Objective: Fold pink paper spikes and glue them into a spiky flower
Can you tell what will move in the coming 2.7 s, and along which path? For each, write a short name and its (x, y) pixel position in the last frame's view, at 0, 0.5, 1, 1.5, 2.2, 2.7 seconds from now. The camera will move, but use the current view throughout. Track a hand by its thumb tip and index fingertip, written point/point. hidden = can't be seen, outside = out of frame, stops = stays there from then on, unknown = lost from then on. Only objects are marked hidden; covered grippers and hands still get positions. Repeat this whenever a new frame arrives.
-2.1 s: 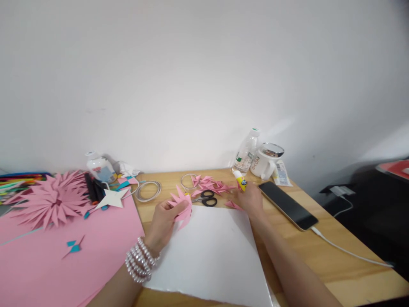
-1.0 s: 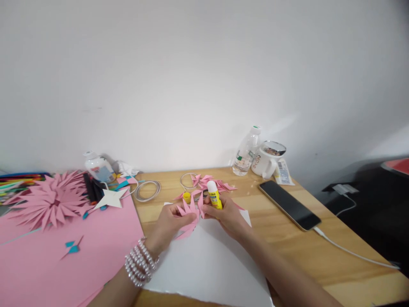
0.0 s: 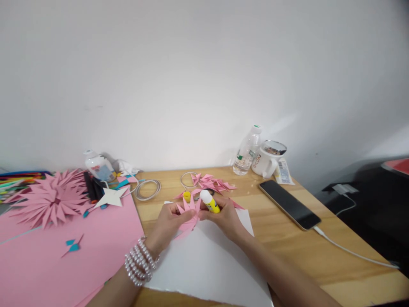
partly assembled pink paper flower: (189, 215) (189, 215) (188, 215) (189, 213) (188, 221) (189, 223)

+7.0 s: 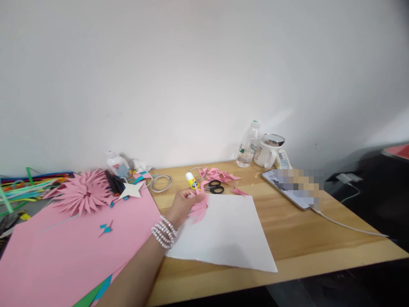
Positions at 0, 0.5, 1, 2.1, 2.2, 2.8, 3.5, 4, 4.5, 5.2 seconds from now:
yellow glue stick: (192, 182) (192, 181) (195, 179) (212, 190) (211, 190) (211, 191) (217, 181) (227, 179) (224, 185) (215, 191)
partly assembled pink paper flower: (198, 207) (197, 206) (198, 206) (193, 190) (192, 190) (192, 191) (195, 190) (197, 200) (198, 203) (198, 195)
left hand: (206, 196)/(198, 202) (206, 196)/(197, 202) (207, 197)/(202, 202) (196, 186)/(193, 192) (196, 186)/(193, 192) (195, 187)/(192, 194) (196, 186)/(192, 194) (205, 197)/(198, 203) (206, 201)/(201, 195) (201, 188)/(198, 177)

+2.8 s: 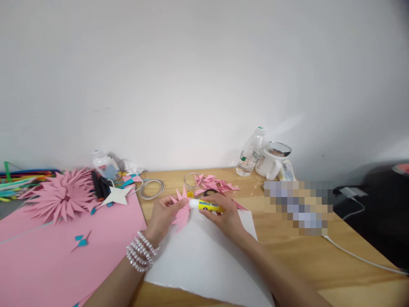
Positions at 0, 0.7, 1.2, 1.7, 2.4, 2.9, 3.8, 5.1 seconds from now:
yellow glue stick: (206, 206) (213, 194) (225, 194) (221, 201) (210, 208) (195, 213) (194, 209) (193, 217)
partly assembled pink paper flower: (181, 212) (184, 212) (186, 222) (188, 224) (183, 219) stops
left hand: (188, 200)/(184, 208) (189, 200)/(184, 209) (197, 214)/(190, 219) (199, 217)/(195, 208) (194, 204)/(192, 189) (192, 208)/(189, 184) (189, 204)/(182, 181) (192, 207)/(184, 191)
right hand: (203, 210)/(202, 201) (211, 196)/(210, 192) (227, 184)/(224, 191) (223, 188)/(216, 197) (212, 197)/(205, 206) (203, 233)/(193, 216) (205, 222)/(193, 216) (198, 239)/(193, 221)

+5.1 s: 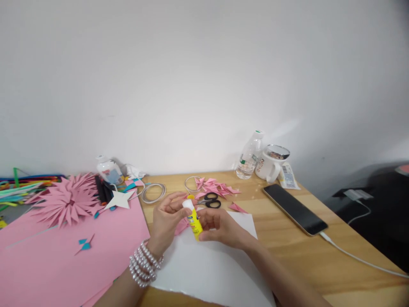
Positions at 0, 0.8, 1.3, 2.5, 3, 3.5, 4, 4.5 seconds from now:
yellow glue stick: (194, 220) (206, 195) (207, 203) (222, 188) (248, 182) (247, 178) stops
yellow glue cap: (190, 197) (191, 199) (191, 200) (224, 178) (252, 177) (251, 172) stops
thin white tape roll: (192, 183) (192, 183) (192, 183) (192, 183) (192, 183) (192, 183) (190, 183) (170, 186)
left hand: (192, 210)/(185, 194) (180, 195)/(167, 182) (186, 197)/(179, 185) (175, 194)/(175, 198) (155, 188)/(154, 193) (167, 192)/(164, 196) (167, 192)/(167, 192) unknown
right hand: (199, 242)/(194, 224) (211, 204)/(209, 195) (215, 206)/(209, 199) (218, 195)/(219, 189) (243, 188)/(248, 188) (247, 184)/(256, 176) (190, 191)/(189, 193) (178, 187)/(178, 189)

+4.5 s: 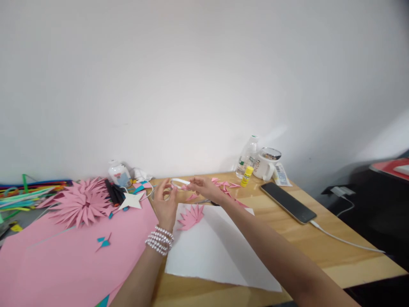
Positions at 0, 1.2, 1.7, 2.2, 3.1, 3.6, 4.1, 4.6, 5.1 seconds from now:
folded pink paper spike: hidden hidden hidden hidden hidden (209, 201) (200, 201) (200, 204) (202, 204)
thin white tape roll: (181, 184) (231, 206) (220, 205) (229, 196) (217, 199) stops
right hand: (189, 185)/(188, 187) (228, 213)/(229, 218) (212, 212)/(213, 214) (221, 200)/(220, 201) (212, 198)/(212, 197) (214, 200)/(210, 202) (211, 207)/(211, 218) (214, 207)/(211, 213) (218, 202)/(219, 212)

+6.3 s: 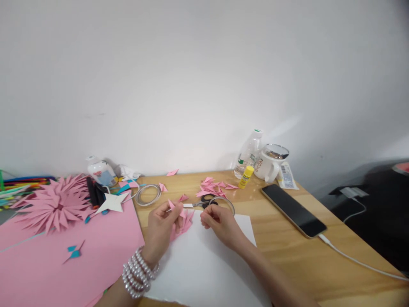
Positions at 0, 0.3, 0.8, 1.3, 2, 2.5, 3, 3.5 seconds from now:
folded pink paper spike: (174, 210) (177, 210) (197, 214) (188, 204) (199, 214) stops
left hand: (183, 206)/(183, 215) (185, 207)/(185, 216) (201, 219)/(197, 210) (188, 211)/(187, 201) (198, 220)/(197, 215) (200, 222)/(200, 218) (202, 223)/(201, 219) (202, 227)/(202, 215)
right hand: (202, 213)/(206, 223) (199, 217)/(207, 218) (205, 210)/(206, 212) (216, 199)/(215, 204) (200, 222)/(206, 224) stops

